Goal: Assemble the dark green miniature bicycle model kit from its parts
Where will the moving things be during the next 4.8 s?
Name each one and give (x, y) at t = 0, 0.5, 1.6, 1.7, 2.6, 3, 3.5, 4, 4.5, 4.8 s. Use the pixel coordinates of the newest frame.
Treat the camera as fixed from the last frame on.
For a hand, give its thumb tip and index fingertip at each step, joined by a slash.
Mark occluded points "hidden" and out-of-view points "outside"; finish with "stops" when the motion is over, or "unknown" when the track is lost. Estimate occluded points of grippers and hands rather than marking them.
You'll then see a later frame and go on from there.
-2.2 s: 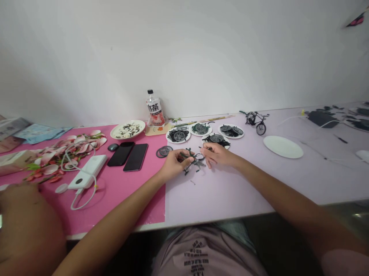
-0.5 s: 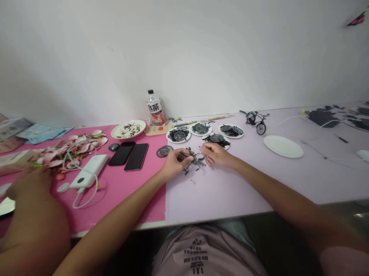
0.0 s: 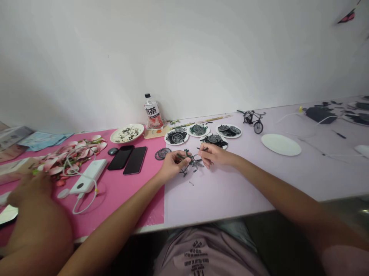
dark green miniature bicycle frame: (187, 159) (187, 159) (187, 159) (187, 159) (187, 160) (183, 157) (187, 157) (187, 153) stops
small black screwdriver: (204, 150) (203, 149) (203, 150) (203, 150) (203, 150) (203, 149) (201, 144) (206, 142) stops
left hand: (194, 159)/(189, 159) (194, 160)/(188, 161) (194, 159)/(189, 159) (194, 160)/(189, 159) (195, 160)/(189, 161) (191, 157)/(189, 154) (190, 162)/(191, 148) (183, 156)/(185, 144) (189, 155)/(181, 143) (191, 153)/(190, 153)
right hand: (197, 153)/(203, 155) (197, 152)/(206, 156) (197, 155)/(204, 157) (197, 155)/(204, 157) (197, 153)/(206, 158) (202, 141)/(203, 150) (193, 156)/(205, 153) (196, 149)/(207, 149) (199, 146)/(203, 148) (200, 147)/(207, 151)

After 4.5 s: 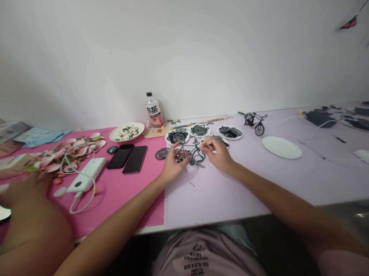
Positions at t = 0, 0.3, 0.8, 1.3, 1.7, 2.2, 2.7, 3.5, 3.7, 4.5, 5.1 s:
dark green miniature bicycle frame: (189, 150) (186, 151) (183, 153) (170, 146) (170, 147) (171, 148) (168, 147) (167, 147) (167, 147) (164, 144) (160, 142)
small black screwdriver: (208, 144) (208, 146) (205, 147) (203, 144) (203, 144) (200, 149) (197, 153) (201, 144) (202, 144) (195, 156) (190, 166)
left hand: (190, 156)/(181, 143) (192, 154)/(190, 153) (195, 160)/(193, 158) (183, 148)/(176, 152) (183, 148)/(174, 154) (185, 149)/(179, 153) (179, 149)/(177, 150) (181, 145)/(177, 151) (180, 145)/(176, 150) (176, 144)/(174, 147) (171, 141)/(169, 143)
right hand: (201, 147)/(205, 149) (201, 148)/(208, 152) (201, 150)/(203, 152) (202, 152)/(206, 151) (202, 154)/(207, 152) (199, 158)/(196, 155) (198, 161)/(197, 159) (201, 152)/(202, 153) (203, 150)/(204, 152) (196, 164)/(195, 157) (192, 176)/(196, 172)

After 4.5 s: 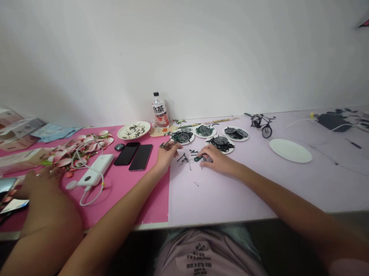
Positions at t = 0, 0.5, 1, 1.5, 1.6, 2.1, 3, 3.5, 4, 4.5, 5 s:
dark green miniature bicycle frame: (170, 143) (165, 140) (169, 144) (171, 145) (172, 145) (170, 144) (168, 144) (169, 147) (170, 145) (170, 143) (182, 149)
small black screwdriver: (199, 156) (194, 166) (208, 152) (212, 140) (212, 140) (212, 141) (219, 135) (213, 140) (213, 141) (208, 144) (200, 151)
black spoked miniature wheel: (171, 152) (171, 152) (171, 152) (171, 152) (171, 152) (171, 152) (171, 152) (171, 151) (171, 151) (171, 151) (190, 161)
left hand: (181, 143)/(179, 146) (176, 140)/(174, 142) (182, 145)/(179, 147) (185, 146)/(179, 150) (185, 147)/(181, 150) (180, 148)/(178, 150) (175, 153)/(170, 154) (175, 155)/(174, 151) unknown
right hand: (200, 164)/(199, 157) (196, 175)/(200, 172) (204, 152)/(211, 153) (210, 146)/(217, 147) (212, 145)/(218, 146) (209, 148)/(216, 149) (214, 142)/(222, 143) (212, 146)/(217, 148) (211, 147)/(217, 149) (205, 150)/(207, 152) (195, 164)/(203, 160)

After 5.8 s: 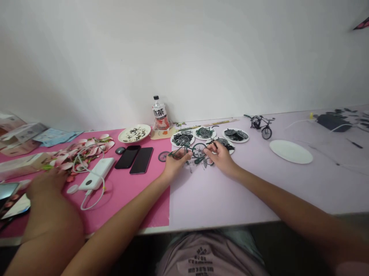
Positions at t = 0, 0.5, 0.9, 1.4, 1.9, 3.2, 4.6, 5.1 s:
small black screwdriver: (215, 144) (216, 144) (216, 143) (216, 144) (216, 144) (201, 172) (204, 162) (206, 162)
right hand: (204, 150)/(216, 152) (204, 150)/(216, 152) (203, 150)/(217, 152) (203, 150)/(217, 151) (203, 150)/(216, 152) (196, 173)/(191, 172) (199, 165)/(200, 166) (197, 161)/(198, 165)

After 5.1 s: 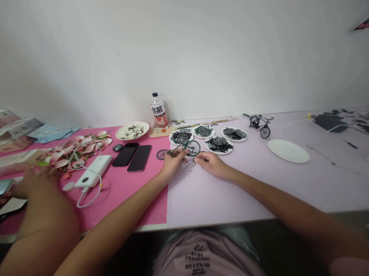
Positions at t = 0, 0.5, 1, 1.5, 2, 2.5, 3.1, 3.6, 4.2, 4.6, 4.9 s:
small black screwdriver: (204, 159) (203, 158) (203, 158) (203, 158) (203, 158) (205, 156) (207, 155) (207, 152) (208, 150) (207, 151) (203, 159)
left hand: (189, 150)/(185, 155) (190, 151)/(186, 156) (189, 151)/(185, 157) (189, 150)/(184, 156) (189, 151)/(185, 157) (189, 151)/(186, 157) (192, 154)/(187, 162) (193, 154)/(189, 161) (195, 155)/(190, 159) (190, 151)/(186, 154) (190, 151)/(186, 154)
right hand: (195, 159)/(196, 163) (195, 158)/(198, 163) (195, 158)/(199, 163) (195, 158)/(199, 163) (195, 159)/(197, 164) (195, 156)/(199, 162) (198, 155)/(201, 154) (198, 153)/(200, 153) (200, 149)/(201, 148) (201, 152)/(201, 151) (199, 161)/(198, 161)

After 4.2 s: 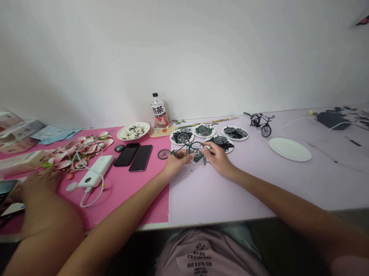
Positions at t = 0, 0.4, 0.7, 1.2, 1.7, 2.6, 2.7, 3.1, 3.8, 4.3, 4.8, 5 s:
small black screwdriver: (209, 150) (208, 150) (204, 158) (204, 160) hidden hidden hidden hidden hidden hidden hidden hidden
right hand: (201, 149)/(201, 147) (202, 152)/(201, 151) (200, 160)/(199, 161) stops

